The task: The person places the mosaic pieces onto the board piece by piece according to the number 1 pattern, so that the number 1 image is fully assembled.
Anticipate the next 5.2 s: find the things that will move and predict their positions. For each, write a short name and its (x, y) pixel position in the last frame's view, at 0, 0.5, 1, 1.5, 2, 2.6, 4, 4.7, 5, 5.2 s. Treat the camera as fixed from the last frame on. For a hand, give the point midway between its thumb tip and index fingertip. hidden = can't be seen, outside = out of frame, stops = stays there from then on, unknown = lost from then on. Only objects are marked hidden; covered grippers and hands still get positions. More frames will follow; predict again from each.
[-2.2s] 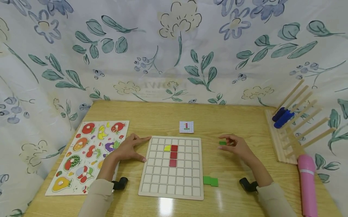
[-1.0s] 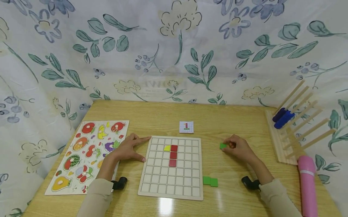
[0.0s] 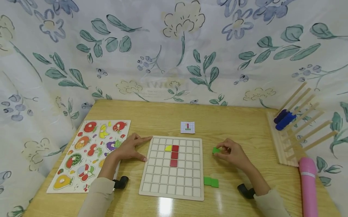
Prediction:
green square mosaic tile: (216, 151) (207, 156) (202, 158) (194, 161) (189, 163) (185, 164) (174, 164) (166, 166) stops
right hand: (211, 152) (201, 159) (197, 160) (189, 164) (184, 165) (180, 167) (170, 167) (162, 168) stops

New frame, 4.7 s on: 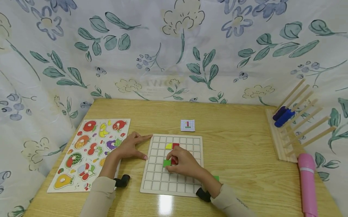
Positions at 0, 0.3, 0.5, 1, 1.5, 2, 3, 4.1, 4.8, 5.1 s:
green square mosaic tile: (208, 179) (208, 179) (208, 179) (208, 179) (208, 179) (208, 179) (208, 179) (209, 176) (208, 171) (205, 170)
right hand: (163, 166) (162, 168) (163, 168) (162, 171) (162, 166) (177, 158) (200, 170) (204, 179) (203, 174) (200, 172)

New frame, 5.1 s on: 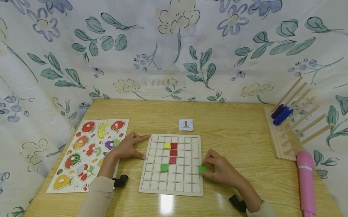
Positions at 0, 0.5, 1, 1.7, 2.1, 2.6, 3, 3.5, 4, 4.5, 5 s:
green square mosaic tile: (202, 169) (198, 168) (195, 167) (187, 168) (184, 167) (180, 167) (177, 167) (175, 167) (172, 167) stops
right hand: (198, 172) (194, 170) (191, 169) (183, 170) (179, 169) (176, 170) (173, 169) (170, 169) stops

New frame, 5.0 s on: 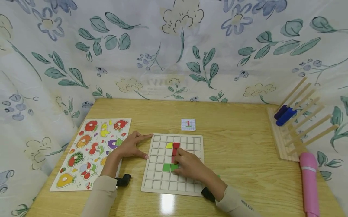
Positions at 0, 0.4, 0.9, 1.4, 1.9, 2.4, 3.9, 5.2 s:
green square mosaic tile: (217, 180) (217, 180) (217, 180) (217, 180) (217, 180) (217, 180) (217, 175) (210, 166)
right hand: (171, 170) (174, 165) (188, 166) (196, 168) (202, 170) (209, 175) (212, 178) (205, 169)

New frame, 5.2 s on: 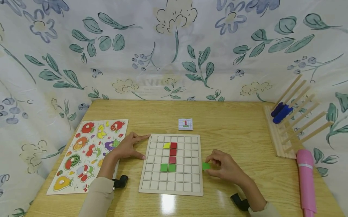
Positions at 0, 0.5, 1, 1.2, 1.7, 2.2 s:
green square mosaic tile: (206, 166) (200, 165) (192, 164) (190, 164) (184, 166) (181, 167)
right hand: (202, 168) (196, 167) (188, 166) (186, 166) (179, 168) (177, 169)

